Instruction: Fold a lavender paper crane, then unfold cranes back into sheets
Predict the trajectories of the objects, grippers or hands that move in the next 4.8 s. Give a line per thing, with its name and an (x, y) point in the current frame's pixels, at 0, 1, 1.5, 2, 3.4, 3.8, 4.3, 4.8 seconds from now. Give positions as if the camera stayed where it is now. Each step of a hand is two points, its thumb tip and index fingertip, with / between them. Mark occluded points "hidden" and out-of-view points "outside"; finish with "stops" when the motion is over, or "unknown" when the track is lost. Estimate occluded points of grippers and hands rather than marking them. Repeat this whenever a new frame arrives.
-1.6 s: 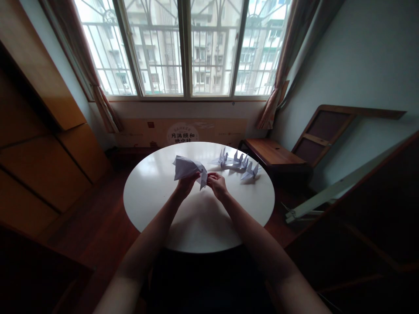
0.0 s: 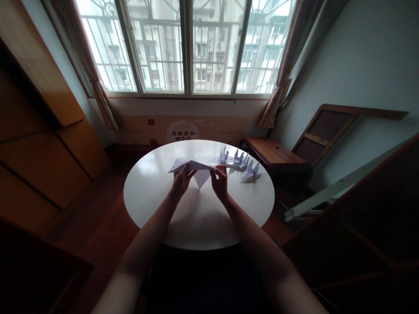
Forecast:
lavender origami paper sheet: (196, 171) (197, 179) (189, 186) stops
lavender paper crane: (249, 173) (249, 173) (249, 173) (252, 172) (205, 170) (207, 169) (203, 171) (204, 171)
left hand: (188, 164)/(187, 163) (181, 170)/(169, 162) (209, 191)/(205, 182) (202, 182)/(202, 178) (205, 177)/(205, 177) (205, 178)/(207, 175) (203, 176)/(204, 173) (203, 176)/(202, 172)
right hand: (211, 170)/(206, 170) (213, 177)/(213, 169) (231, 168)/(231, 162) (246, 171)/(248, 167) (201, 177)/(201, 176) (202, 176)/(205, 176) (204, 175)/(206, 175) (206, 175)/(208, 174)

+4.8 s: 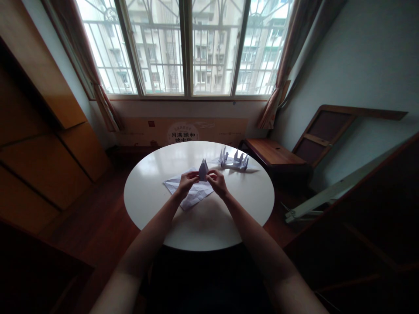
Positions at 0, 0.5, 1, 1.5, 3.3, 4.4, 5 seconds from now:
lavender paper crane: (203, 172) (203, 172) (200, 173) (195, 172) (189, 176) (199, 177) (201, 178)
left hand: (202, 177)/(201, 173) (202, 177)/(201, 174) (199, 174)/(198, 176) (195, 170)/(193, 171) (189, 166)/(188, 169) (201, 174)/(197, 175) (199, 173)/(192, 168)
right hand: (206, 176)/(207, 175) (207, 175)/(207, 169) (204, 178)/(204, 178) (202, 182)/(201, 182) (203, 176)/(197, 179) (201, 181)/(203, 172) (208, 176)/(206, 169)

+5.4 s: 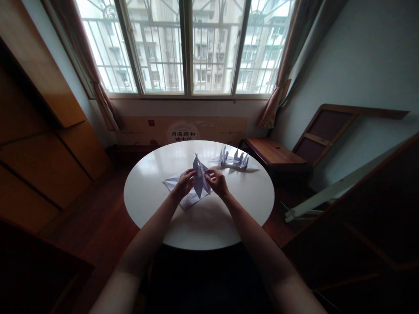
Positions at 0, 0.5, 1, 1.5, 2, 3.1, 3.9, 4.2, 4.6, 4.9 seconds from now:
left hand: (198, 172)/(197, 170) (197, 169)/(198, 171) (200, 173)/(199, 174) (194, 167)/(196, 170) (189, 167)/(188, 167) (197, 171)/(198, 172) (193, 167)/(194, 167) stops
right hand: (206, 176)/(205, 173) (208, 176)/(207, 176) (209, 174)/(206, 173) (215, 169)/(217, 170) (223, 167)/(225, 166) (210, 171)/(212, 167) (209, 172)/(209, 171) stops

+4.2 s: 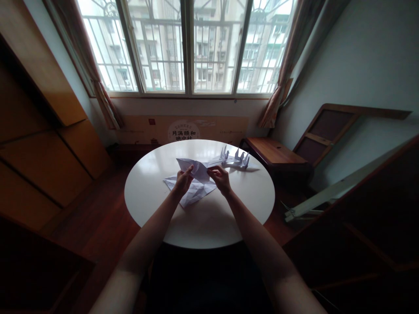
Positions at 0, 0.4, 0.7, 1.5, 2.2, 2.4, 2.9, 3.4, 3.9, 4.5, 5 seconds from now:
lavender paper crane: (200, 171) (200, 171) (200, 171) (199, 171) (200, 172) (200, 172) (201, 169) (202, 171) (208, 181) (207, 182) (204, 181)
left hand: (193, 166)/(195, 166) (195, 166)/(195, 166) (196, 167)/(196, 168) (196, 167)/(196, 167) (197, 168)/(198, 167) (197, 167)/(198, 167) (193, 165)/(193, 165) (187, 164)/(187, 162) (193, 173)/(193, 166) (194, 174)/(194, 166) (190, 171)/(188, 163)
right hand: (207, 172)/(209, 171) (208, 172)/(209, 171) (207, 172)/(210, 170) (208, 172)/(213, 173) (214, 167)/(213, 172) (215, 166)/(215, 169) (216, 167)/(217, 168) (220, 172)/(219, 170) (233, 161)/(217, 164) (219, 172)/(213, 166) (219, 174)/(215, 164)

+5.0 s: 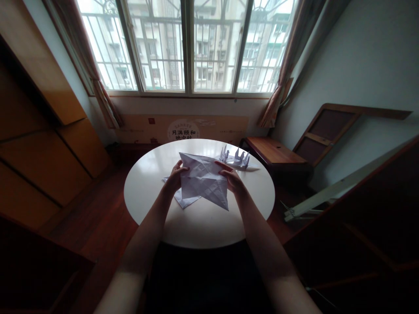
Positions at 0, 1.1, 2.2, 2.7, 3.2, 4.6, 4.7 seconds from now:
lavender paper crane: (204, 180) (195, 183) (195, 187) stops
lavender paper crane: (244, 162) (244, 162) (224, 158) (202, 170) (197, 168) (204, 170) (203, 170)
left hand: (190, 170)/(188, 162) (203, 186)/(199, 176) (205, 178)/(201, 167) (204, 175)/(196, 167) unknown
right hand: (219, 174)/(215, 163) (216, 178)/(214, 173) (229, 156)/(225, 156) (209, 169)/(209, 172) (201, 176)/(199, 169) (207, 172)/(208, 166) (207, 173)/(208, 167)

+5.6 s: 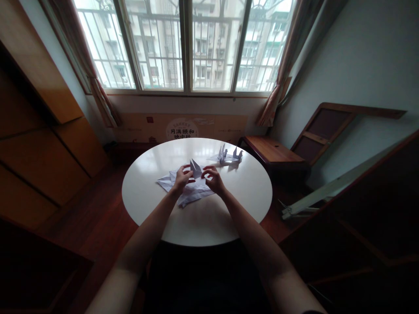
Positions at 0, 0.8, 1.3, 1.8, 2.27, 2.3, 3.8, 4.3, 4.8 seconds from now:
lavender paper crane: (196, 169) (202, 174) (202, 174) (184, 173) (183, 174) (185, 175) (199, 173) stops
left hand: (195, 170)/(191, 166) (200, 174)/(202, 171) (200, 174)/(200, 172) (184, 160)/(184, 163) (177, 161)/(175, 164) (179, 161)/(177, 164) (199, 171)/(194, 171) (200, 174)/(199, 171) (201, 180)/(198, 169)
right hand: (201, 179)/(201, 179) (206, 170)/(206, 167) (206, 171)/(206, 168) (203, 178)/(203, 176) (196, 186)/(197, 188) (197, 184)/(197, 186) (203, 174)/(206, 167) (200, 177)/(201, 171) (201, 178)/(200, 175)

